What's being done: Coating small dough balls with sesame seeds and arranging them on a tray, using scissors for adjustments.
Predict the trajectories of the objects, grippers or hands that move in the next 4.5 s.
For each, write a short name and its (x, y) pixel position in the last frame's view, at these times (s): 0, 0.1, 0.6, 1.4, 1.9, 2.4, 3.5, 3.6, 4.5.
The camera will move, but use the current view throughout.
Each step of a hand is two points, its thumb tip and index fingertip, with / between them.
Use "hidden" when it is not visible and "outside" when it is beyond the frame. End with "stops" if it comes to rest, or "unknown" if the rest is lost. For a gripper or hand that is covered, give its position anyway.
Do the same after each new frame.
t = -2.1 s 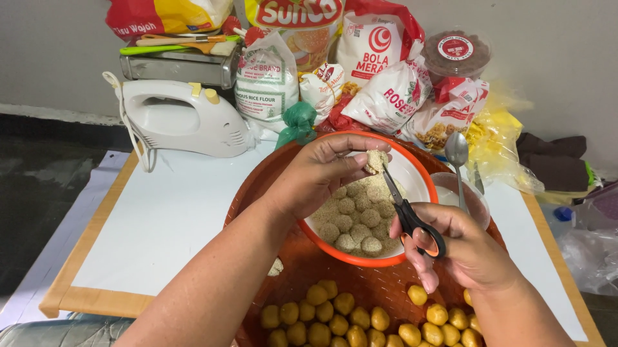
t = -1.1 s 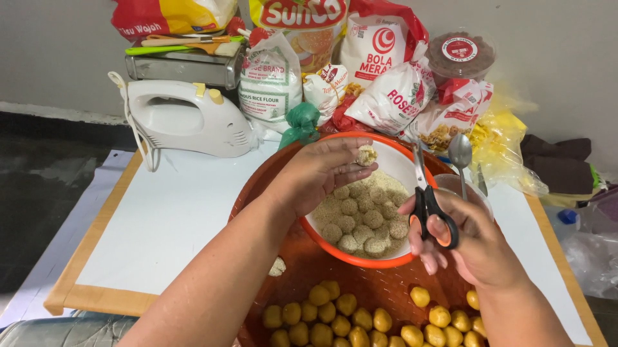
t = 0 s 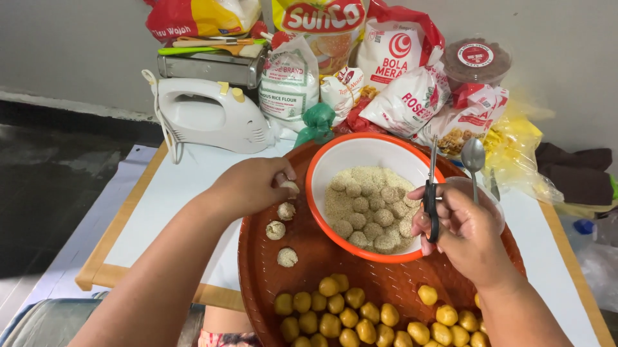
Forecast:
left hand: (290, 191)/(291, 186) (294, 194)/(293, 190) (287, 186)/(288, 187) (365, 184)/(365, 178) (344, 182)/(347, 181) (371, 174)/(376, 163) (381, 150)/(396, 146) (381, 156)/(391, 147) (379, 149)/(394, 149)

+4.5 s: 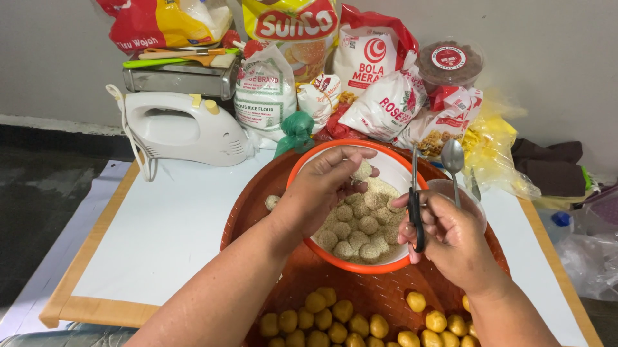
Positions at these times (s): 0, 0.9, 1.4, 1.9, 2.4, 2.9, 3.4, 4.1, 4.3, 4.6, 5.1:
black and orange scissors: (414, 197) (413, 197) (413, 197) (413, 197) (412, 197) (411, 198) (410, 198) (409, 199) (410, 198) (417, 195) (409, 184)
sesame-coated dough ball: (362, 171) (365, 168) (363, 175) (359, 174) (368, 169) (364, 171) (364, 171) (356, 168) (362, 166) (363, 168) (349, 155)
left hand: (358, 158)/(373, 157) (356, 155)/(374, 152) (363, 168)/(363, 166) (364, 170)/(366, 168) (365, 168)/(372, 149) (361, 162)/(371, 155) (359, 165)/(371, 157) (363, 168)/(374, 158) (356, 158)/(366, 148) (353, 158)/(372, 155) (338, 146)/(353, 139)
right hand: (407, 226)/(396, 207) (406, 228)/(395, 209) (406, 226)/(396, 208) (405, 228)/(396, 209) (405, 227)/(394, 209) (403, 228)/(393, 208) (404, 229)/(393, 210) (404, 227)/(392, 211) (404, 229)/(393, 211) (405, 226)/(399, 204) (422, 218)/(420, 180)

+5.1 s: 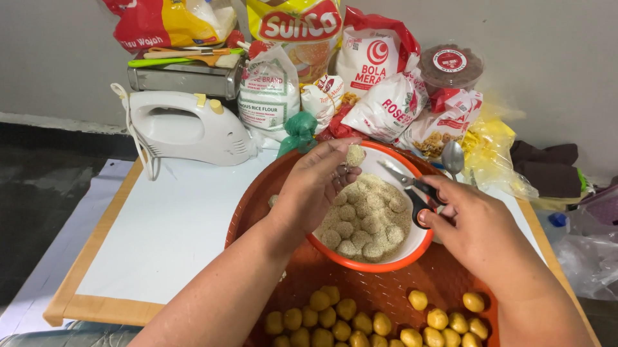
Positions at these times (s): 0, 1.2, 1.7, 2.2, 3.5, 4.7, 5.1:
black and orange scissors: (412, 184) (408, 181) (401, 184) (398, 194) hidden (405, 195) (405, 195)
sesame-coated dough ball: (354, 155) hidden hidden (367, 184) (362, 171) (342, 182) (348, 178)
left hand: (344, 147)/(357, 140) (328, 206)/(336, 204) (325, 217)/(326, 218) (365, 175)/(368, 167) (325, 127)/(380, 127) (309, 119)/(362, 113) (323, 124)/(372, 124)
right hand: (425, 218)/(423, 181) (418, 206)/(429, 183) (414, 206)/(415, 182) (425, 203)/(415, 199) (362, 202)/(360, 151) (356, 238)/(343, 199) (347, 244)/(337, 197)

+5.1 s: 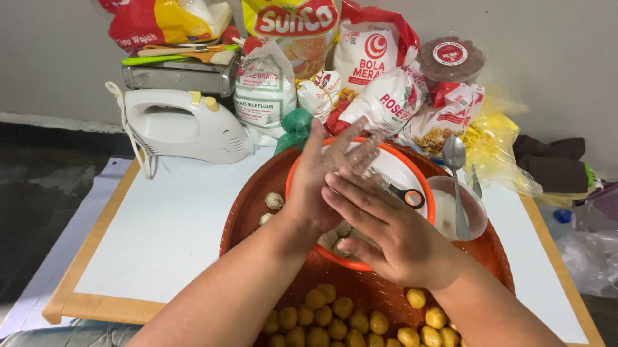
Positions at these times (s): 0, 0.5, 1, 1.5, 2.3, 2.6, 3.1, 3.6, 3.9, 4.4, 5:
sesame-coated dough ball: (341, 175) (348, 170) (333, 179) (350, 174) (340, 179) (344, 172) (338, 174) (333, 175) (336, 178) (380, 168) (363, 146)
left hand: (315, 121)/(367, 120) (312, 120)/(367, 122) (313, 117)/(364, 120) (321, 124)/(375, 125) (304, 116)/(356, 112) (303, 116)/(353, 112) (320, 124)/(363, 125) (321, 121)/(361, 123) (323, 122)/(362, 127) (364, 144)/(382, 135) (370, 151)/(365, 133)
right hand: (339, 243)/(329, 195) (356, 209)/(353, 160) (348, 236)/(333, 194) (356, 210)/(354, 161) (355, 230)/(345, 182) (355, 216)/(355, 167) (336, 237)/(326, 191) (385, 189)/(386, 187) (372, 197)/(374, 187) (380, 185)/(395, 143) (393, 208)/(402, 189)

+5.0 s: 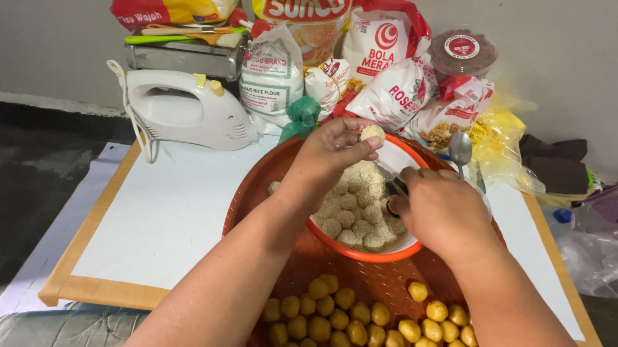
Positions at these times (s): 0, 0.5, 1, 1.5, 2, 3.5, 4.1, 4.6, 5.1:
black and orange scissors: (397, 186) (390, 188) (396, 183) (423, 146) (409, 178) (404, 177) (418, 174) stops
sesame-coated dough ball: (373, 136) (376, 139) (380, 145) (370, 133) (366, 126) (370, 129) (361, 123) (368, 128) (375, 133)
left hand: (381, 141)/(374, 123) (383, 144)/(378, 124) (388, 149)/(386, 131) (373, 131)/(372, 120) (358, 123)/(365, 109) (366, 125)/(375, 108) (347, 120)/(359, 110) (360, 127)/(368, 109) (367, 132)/(376, 115)
right hand: (398, 201)/(407, 182) (393, 207)/(399, 186) (403, 204)/(400, 181) (415, 179)/(419, 150) (410, 200)/(386, 209) (397, 209)/(390, 204) (429, 198)/(391, 202) stops

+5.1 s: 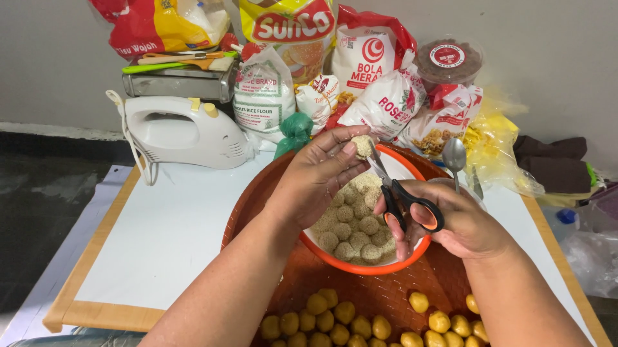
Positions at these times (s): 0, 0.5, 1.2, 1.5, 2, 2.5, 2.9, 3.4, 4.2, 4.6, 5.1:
black and orange scissors: (392, 189) (388, 190) (391, 193) (393, 188) (393, 185) (392, 186) (391, 188) (387, 190) (414, 163) (416, 162) (396, 169)
sesame-coated dough ball: (362, 147) (360, 145) (349, 140) (349, 136) (350, 138) (360, 145) (361, 148) (360, 146) (353, 145) (355, 150) (356, 172)
left hand: (353, 146)/(362, 128) (353, 143)/(362, 126) (339, 139)/(347, 124) (334, 135)/(344, 121) (339, 139)/(344, 121) (348, 145)/(351, 135) (352, 149)/(357, 137) (349, 148)/(354, 135) (337, 139)/(348, 134) (358, 159)/(359, 140) (360, 181)/(356, 152)
right hand: (410, 208)/(380, 214) (398, 214)/(379, 212) (407, 216)/(380, 216) (409, 210)/(380, 209) (417, 208)/(378, 212) (416, 210)/(377, 216) (414, 214)/(377, 217) (402, 215)/(380, 215) (425, 197)/(390, 182) (412, 185)/(400, 163) (386, 188)/(384, 170)

